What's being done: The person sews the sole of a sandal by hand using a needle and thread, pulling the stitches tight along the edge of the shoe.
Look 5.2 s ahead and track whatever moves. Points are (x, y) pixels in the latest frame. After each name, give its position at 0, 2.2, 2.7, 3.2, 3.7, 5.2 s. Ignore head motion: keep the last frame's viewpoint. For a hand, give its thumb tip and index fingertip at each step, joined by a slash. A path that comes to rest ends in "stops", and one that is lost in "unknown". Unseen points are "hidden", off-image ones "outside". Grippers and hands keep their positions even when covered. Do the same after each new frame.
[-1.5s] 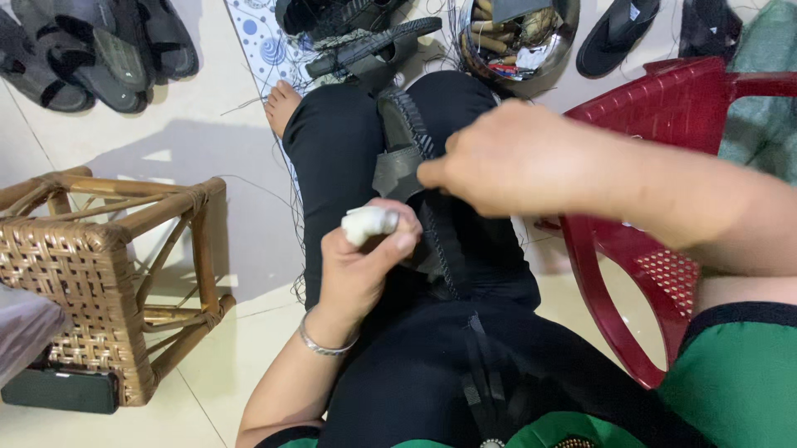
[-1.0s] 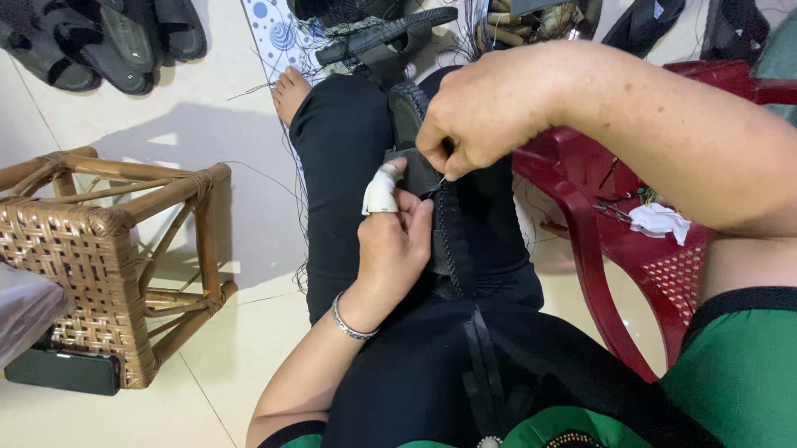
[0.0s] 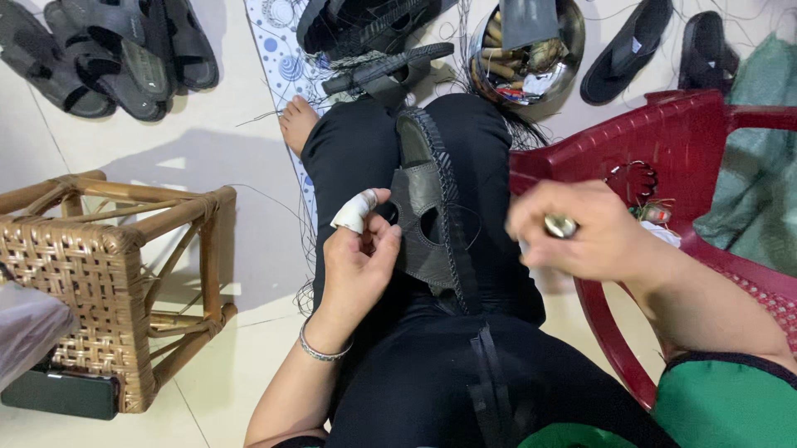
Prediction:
wooden-handled sewing awl: (558, 227) hidden (512, 214) (511, 168) (500, 202) (501, 191)
black sewing thread: (466, 224) hidden (478, 213) (439, 213) hidden hidden
left hand: (394, 230)/(384, 195) (381, 255)/(360, 232) (406, 250)/(374, 199) (389, 279)/(375, 293) (423, 229)/(379, 148) (429, 246)/(396, 183)
right hand: (512, 258)/(508, 237) (608, 122)/(608, 112) (480, 219)/(465, 223) (492, 140)/(487, 170) (498, 216)/(462, 190) (505, 205)/(469, 182)

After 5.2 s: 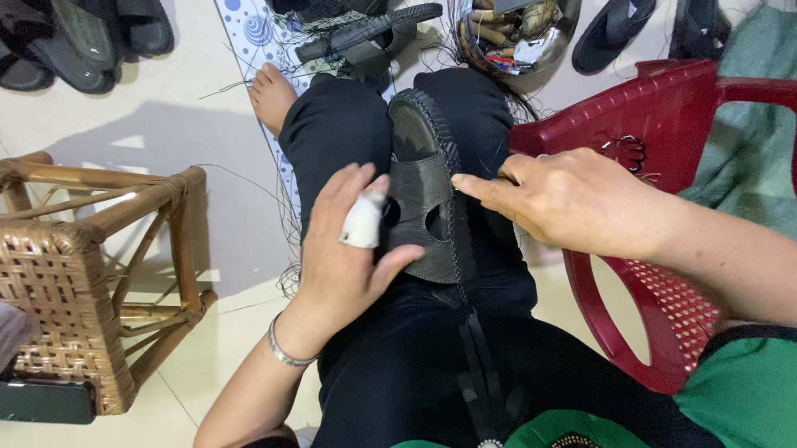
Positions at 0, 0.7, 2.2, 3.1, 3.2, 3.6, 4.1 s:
wooden-handled sewing awl: (496, 184) (493, 184) (450, 152) (528, 173) (527, 180) (485, 206) hidden
black sewing thread: hidden hidden hidden (495, 164) (494, 173) (455, 215) hidden
left hand: (420, 248)/(384, 180) (443, 238)/(411, 140) (425, 208)/(412, 173) (378, 225)/(360, 191) (365, 223)/(355, 198) (374, 226)/(372, 213) (358, 305)/(378, 315)
right hand: (499, 199)/(462, 176) (504, 209)/(450, 175) (467, 172)/(478, 182) (489, 179)/(489, 186) (492, 192)/(491, 201) (474, 197)/(475, 196) outside

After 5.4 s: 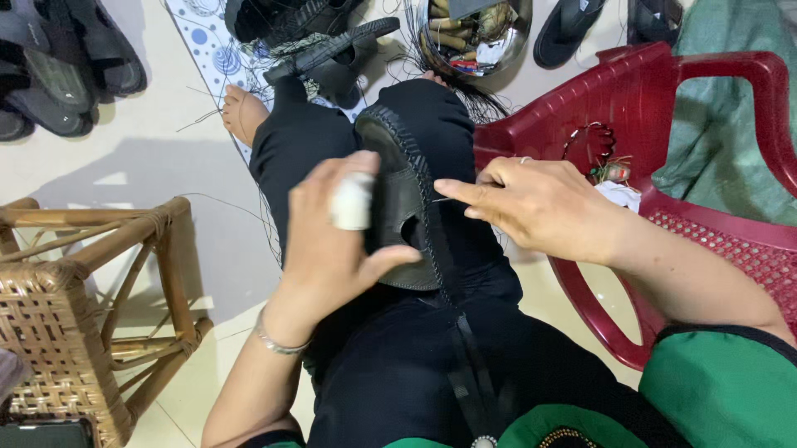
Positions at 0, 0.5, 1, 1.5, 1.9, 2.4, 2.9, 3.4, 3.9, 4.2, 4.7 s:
dark grey slide sandal: (401, 202) (405, 201) (410, 199) (405, 202) (395, 203) (391, 194) (392, 194) (392, 203) (398, 193) (393, 190) (380, 183)
wooden-handled sewing awl: (479, 193) (478, 189) (453, 194) (483, 158) stops
black sewing thread: hidden hidden hidden (414, 173) (403, 170) (397, 163) (404, 156) (404, 171) (402, 156) (402, 151) (343, 142)
left hand: (416, 254)/(365, 157) (427, 247)/(398, 165) (413, 219)/(385, 153) (400, 191)/(392, 215) (389, 185)/(382, 208) (372, 185)/(345, 207) (396, 174)/(381, 199) (395, 174)/(377, 201) (382, 173)/(384, 172) (380, 174)/(382, 168) (279, 158)/(281, 129)
right hand: (479, 206)/(444, 182) (494, 195)/(440, 185) (440, 199)/(442, 185) (438, 213)/(441, 220) (436, 210)/(431, 214) (433, 193)/(430, 194) (439, 232)/(434, 231) (428, 238)/(425, 240) (458, 225)/(463, 207) (439, 264)/(450, 206) (422, 260)/(432, 208)

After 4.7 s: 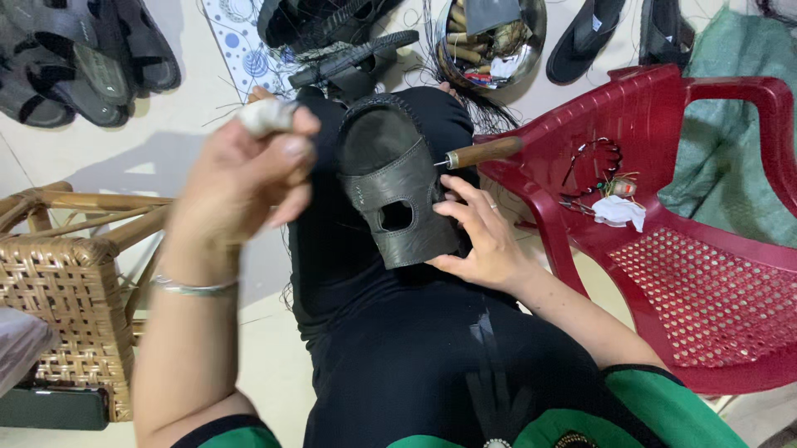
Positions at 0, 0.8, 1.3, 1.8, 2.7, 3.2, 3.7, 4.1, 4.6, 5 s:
dark grey slide sandal: (391, 182) (411, 166) (402, 174) (412, 184) (409, 180) (396, 174) (396, 175) (386, 167) stops
wooden-handled sewing awl: (479, 153) (479, 153) (485, 160) (445, 162) (520, 161) (512, 164) (502, 168) (494, 171) (566, 115) (480, 171)
black sewing thread: (361, 139) (371, 150) (377, 155) (406, 164) (454, 179) (460, 157) (444, 161) (427, 164) (345, 148) (331, 166)
left hand: (305, 150)/(308, 125) (280, 188)/(290, 170) (362, 177)/(358, 173) (393, 160)/(385, 156) (387, 137)/(402, 93) (325, 128)/(329, 119) (347, 160)/(349, 145) (323, 100)/(360, 129) (275, 99)/(281, 131) (275, 135)/(267, 110)
right hand: (426, 254)/(438, 206) (426, 241)/(449, 206) (451, 211)/(446, 186) (443, 175)/(440, 151) (492, 176)/(487, 183) (576, 112)/(548, 110) (627, 88)/(622, 68) (461, 181)/(452, 188) (545, 104)/(540, 130) (500, 190)/(463, 166)

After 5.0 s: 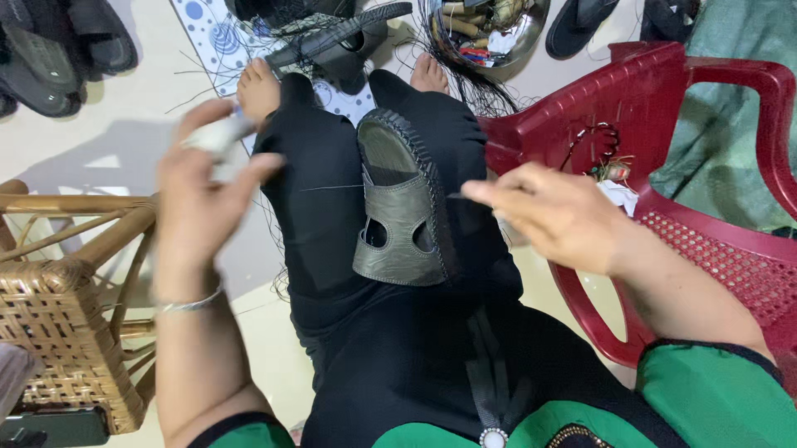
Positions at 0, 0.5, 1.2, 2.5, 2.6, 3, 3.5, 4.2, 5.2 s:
dark grey slide sandal: (401, 202) (409, 207) (399, 192) (413, 198) (415, 193) (410, 194) (413, 194) (410, 193) (412, 199)
wooden-handled sewing awl: (496, 197) (493, 200) (461, 193) (671, 160) (631, 168) (493, 197) (501, 199) (454, 199) (472, 204)
black sewing thread: (331, 188) hidden hidden hidden (404, 160) (389, 161) hidden hidden hidden
left hand: (267, 158)/(255, 128) (416, 179)/(390, 150) (421, 157)/(407, 113) (398, 174)/(386, 166) (386, 154)/(392, 138) (361, 142)/(352, 91) (434, 162)/(382, 137) (438, 154)/(395, 124) (411, 176)/(410, 170)
right hand: (513, 211)/(477, 189) (505, 220)/(454, 200) (451, 201)/(453, 183) (644, 180)/(629, 132) (575, 205)/(560, 167) (495, 210)/(464, 196) (507, 214)/(468, 196) (458, 206)/(458, 191) (459, 212)/(466, 184)

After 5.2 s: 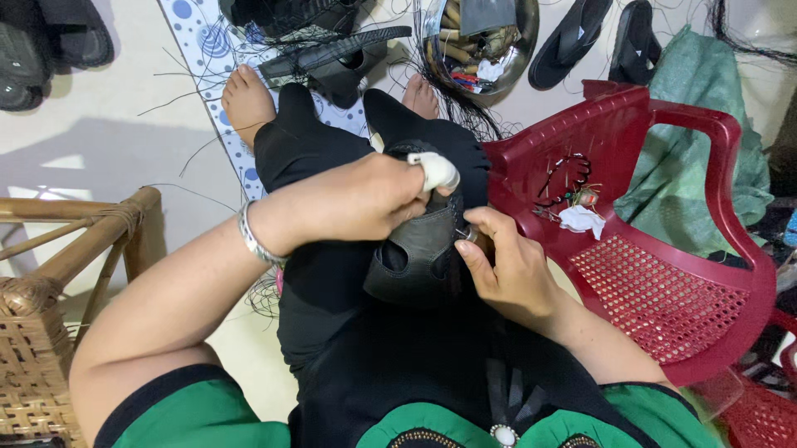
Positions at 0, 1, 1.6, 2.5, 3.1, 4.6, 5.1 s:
dark grey slide sandal: (418, 229) (434, 236) (429, 234) (429, 234) (429, 234) (424, 240) (422, 232)
wooden-handled sewing awl: (476, 235) (563, 254) hidden hidden hidden (475, 242) (469, 241)
black sewing thread: hidden (495, 256) (455, 217) (405, 200) (383, 184) hidden hidden
left hand: (420, 208)/(420, 201) (393, 197)/(398, 183) (368, 227)/(329, 243) outside (338, 203)/(332, 178) (422, 244)/(427, 237) (425, 213)/(409, 209)
right hand: (463, 243)/(470, 216) (523, 267)/(527, 270) (500, 189)/(494, 196) (530, 227)/(504, 272) (577, 203)/(561, 163) (461, 246)/(464, 225) (484, 255)/(481, 241)

